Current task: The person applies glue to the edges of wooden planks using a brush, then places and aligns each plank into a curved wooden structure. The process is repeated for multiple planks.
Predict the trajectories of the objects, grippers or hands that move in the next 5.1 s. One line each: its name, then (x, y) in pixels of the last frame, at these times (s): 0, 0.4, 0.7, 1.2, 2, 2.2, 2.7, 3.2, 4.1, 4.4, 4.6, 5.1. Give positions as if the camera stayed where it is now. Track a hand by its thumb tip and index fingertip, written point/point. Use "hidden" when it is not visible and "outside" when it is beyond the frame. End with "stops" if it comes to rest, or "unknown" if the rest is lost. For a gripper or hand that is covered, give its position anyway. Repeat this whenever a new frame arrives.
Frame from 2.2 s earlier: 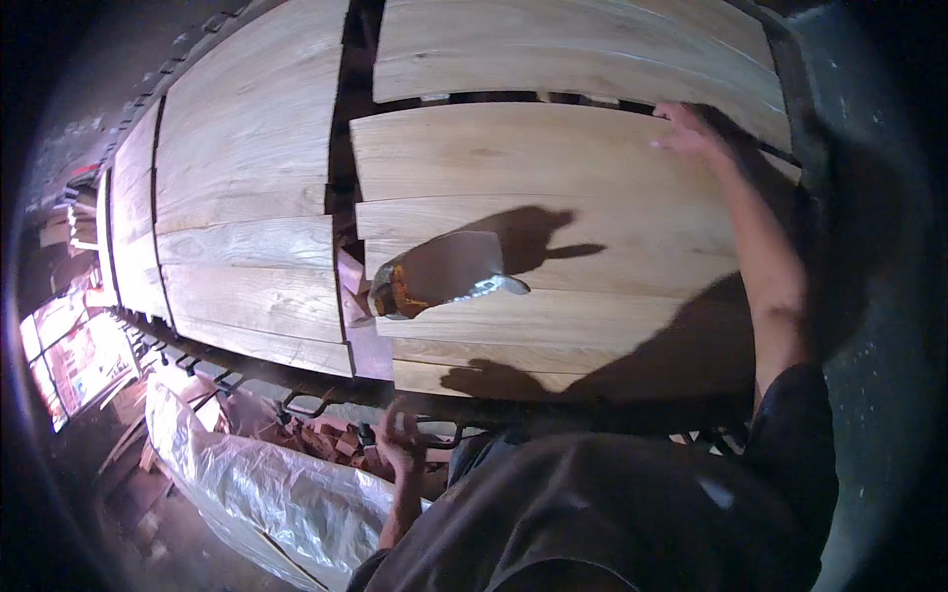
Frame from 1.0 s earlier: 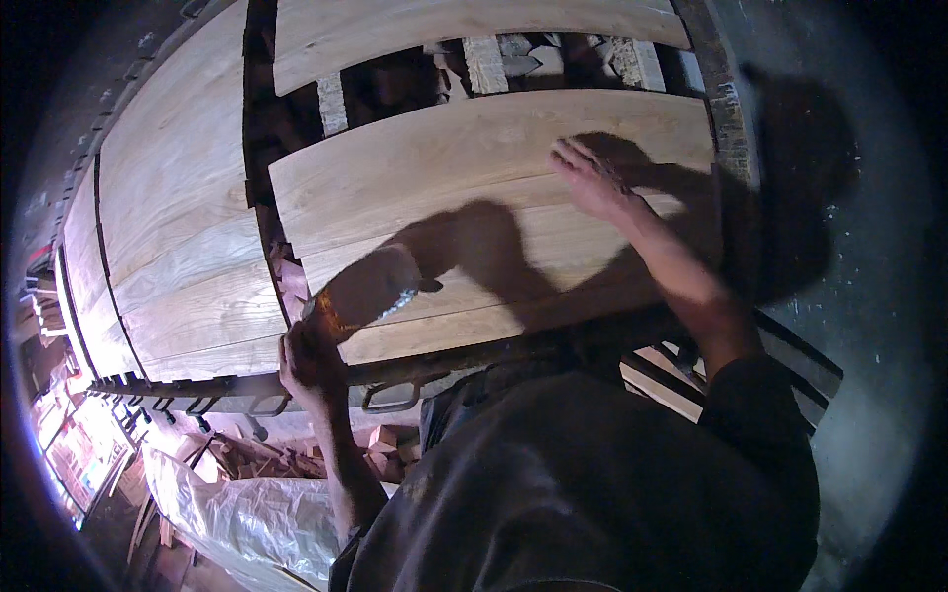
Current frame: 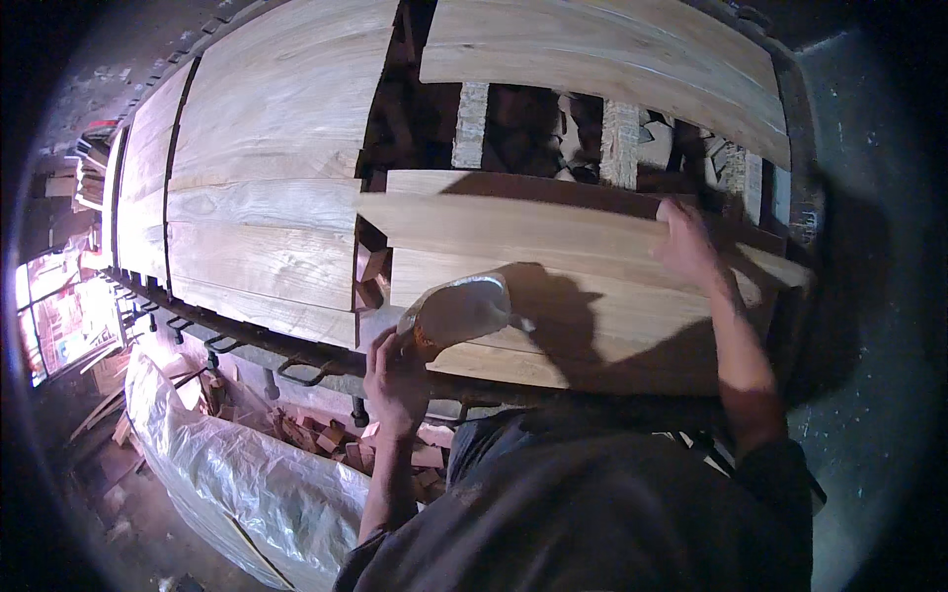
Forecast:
glue brush: (508, 318) (512, 302) (521, 296) (524, 288) (539, 263) (552, 285) (565, 278) (562, 206) (496, 184) (557, 193) (582, 204) (653, 229)
wide wooden plank: (570, 234) (582, 241) (578, 230) (596, 202) stops
left hand: (413, 349)/(401, 335) (419, 350)/(406, 337) (444, 354)/(409, 317) (443, 343)/(409, 304) (400, 355)/(392, 344) (397, 346)/(393, 336) (396, 347)/(393, 337) (400, 348)/(397, 344) (401, 348)/(395, 339) stops
right hand: (660, 244)/(661, 215) (661, 268)/(650, 241) (632, 276)/(618, 250) (517, 322)/(515, 318) (533, 286)/(524, 290) (551, 301)/(543, 304) (573, 313)/(564, 310) (555, 270)/(542, 262) (478, 226)/(479, 216) (564, 233)/(567, 227) (603, 247)/(604, 240) (693, 274)/(692, 263)

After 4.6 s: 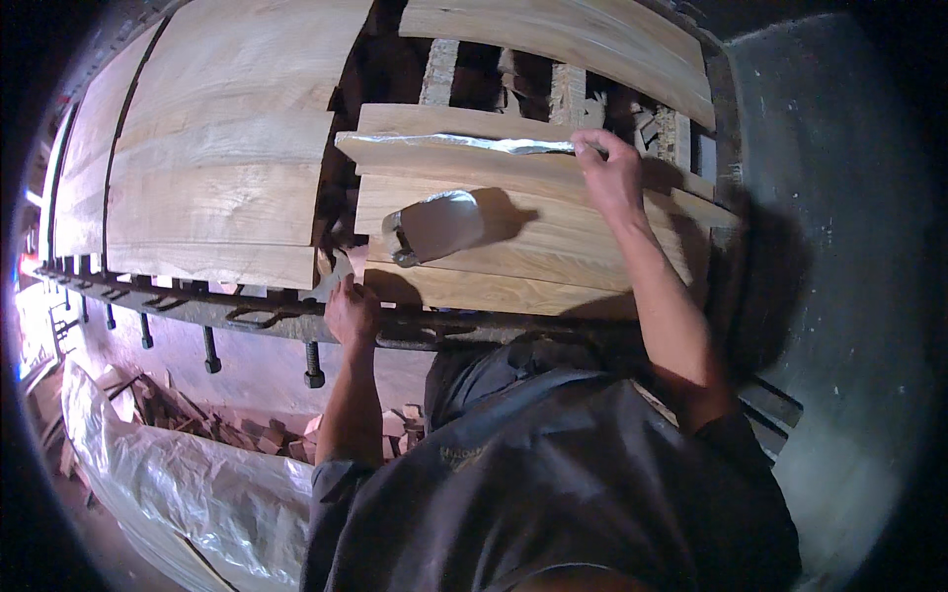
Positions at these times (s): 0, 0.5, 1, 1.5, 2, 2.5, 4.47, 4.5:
glue brush: (536, 147) (618, 169) (672, 187) (710, 207) (732, 218) (743, 225) (347, 120) (338, 122)
left hand: (358, 288)/(353, 279) (357, 290)/(349, 280) (391, 301)/(376, 289) (390, 294)/(386, 280) (373, 296)/(361, 283) (364, 296)/(356, 284) (426, 307)/(410, 284) (427, 306)/(411, 283)
right hand: (577, 146)/(576, 143) (650, 174)/(647, 169) (699, 199)/(694, 191) (733, 222)/(728, 212) (750, 234)/(749, 225) (756, 240)/(761, 236) (381, 109)/(372, 102) (372, 108)/(364, 101)

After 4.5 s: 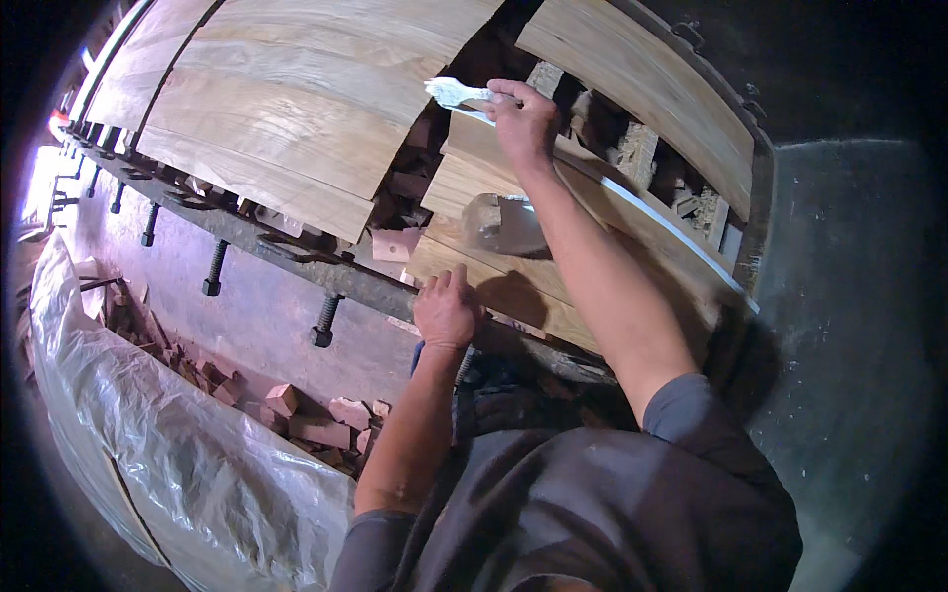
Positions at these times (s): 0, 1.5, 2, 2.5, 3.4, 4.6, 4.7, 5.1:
glue brush: (461, 92) (684, 289) (681, 261) (705, 276) (744, 292) (710, 257) (674, 224) (724, 271)
left hand: (471, 297)/(462, 270) (435, 284)/(425, 265) (420, 274)/(414, 258) (410, 276)/(400, 259) (412, 278)/(401, 263) (428, 285)/(415, 261) (424, 287)/(415, 262) (443, 296)/(435, 269)
right hand: (498, 94)/(492, 85) (689, 320)/(686, 315) (685, 290)/(676, 289) (712, 303)/(709, 303) (751, 309)/(753, 310) (701, 275)/(713, 266) (665, 242)/(676, 235) (738, 288)/(738, 289)

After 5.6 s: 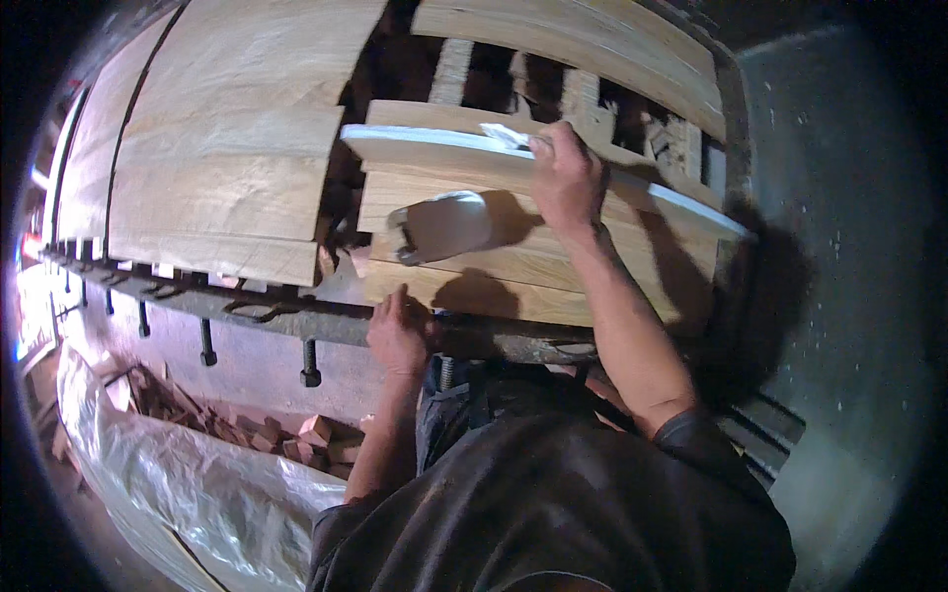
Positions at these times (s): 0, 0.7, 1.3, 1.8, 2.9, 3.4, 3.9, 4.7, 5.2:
glue brush: (511, 139) (427, 138) (465, 149) (524, 148) (640, 216) (673, 214) (736, 252) (552, 190) (373, 115)
left hand: (413, 313)/(405, 288) (434, 312)/(412, 286) (422, 312)/(405, 283) (412, 309)/(399, 288) (404, 314)/(391, 288) (395, 303)/(381, 286) (391, 296)/(374, 282) (408, 307)/(399, 289) (334, 214)/(331, 207)
right hand: (536, 141)/(543, 140) (475, 135)/(476, 140) (507, 167)/(503, 171) (554, 187)/(556, 179) (651, 256)/(640, 248) (691, 240)/(680, 240) (734, 278)/(729, 270) (595, 199)/(595, 199) (390, 105)/(401, 106)

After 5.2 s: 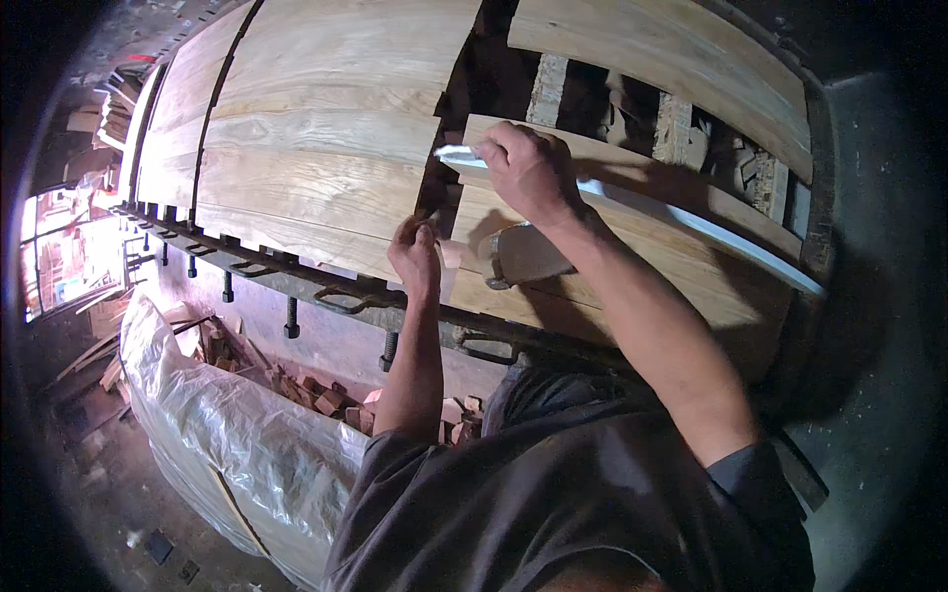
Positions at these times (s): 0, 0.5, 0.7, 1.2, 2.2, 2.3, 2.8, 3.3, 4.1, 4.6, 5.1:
glue brush: (465, 152) (680, 215) (750, 245) (828, 305) (581, 252) stops
wide wooden plank: (637, 212) (631, 212) (646, 214) (665, 221) (633, 211) (635, 214) (633, 230) (647, 202) (668, 158) (632, 144) (642, 142)
left hand: (427, 226)/(423, 217) (453, 181)/(450, 165) (445, 177)/(443, 170) (432, 175)/(433, 168) (465, 177)/(459, 162) (456, 181)/(455, 169) (446, 173)/(439, 163) (440, 144)/(438, 141) (493, 93)/(490, 95) (512, 92)/(507, 95) (498, 90)/(493, 96)
right hand: (482, 145)/(492, 146) (707, 233)/(709, 229) (771, 267)/(774, 262) (833, 325)/(836, 323) (591, 279)/(588, 250) (664, 288)/(672, 267) (778, 293)/(797, 289) (795, 250)/(802, 243) (792, 221)/(799, 221) (787, 229)/(795, 229) (791, 233)/(799, 231)

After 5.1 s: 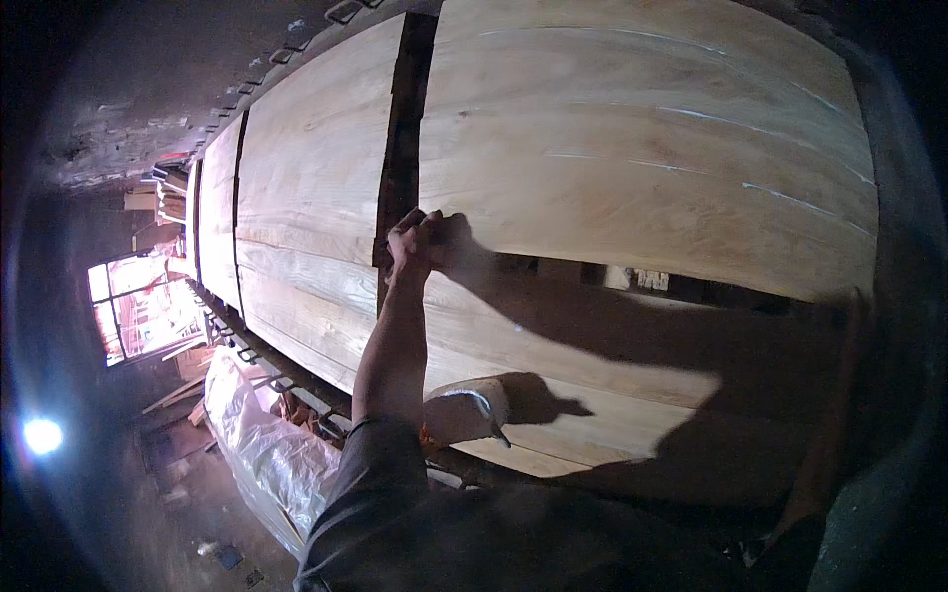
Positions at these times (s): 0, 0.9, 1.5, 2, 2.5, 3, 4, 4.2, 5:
wide wooden plank: (644, 213) (696, 225) (647, 215) (648, 214) (644, 207) stops
narrow wooden plank: (630, 308) (630, 308) (630, 308) (630, 308) (630, 308) (650, 294) (647, 295) (630, 293) (630, 278)
left hand: (434, 213)/(429, 222) (409, 220)/(411, 218) (429, 231)/(432, 225) (429, 227)/(434, 222) (410, 246)/(412, 240) (377, 266)/(378, 242) (384, 290)/(385, 296) (385, 287)/(390, 285) (365, 280)/(371, 263)
right hand: (852, 298)/(864, 291) (857, 306)/(863, 297) (853, 290)/(864, 285) (854, 293)/(863, 291) (862, 313)/(870, 305) (864, 359)/(872, 345) (852, 376)/(860, 371) (845, 375)/(856, 371) (864, 360)/(869, 354)

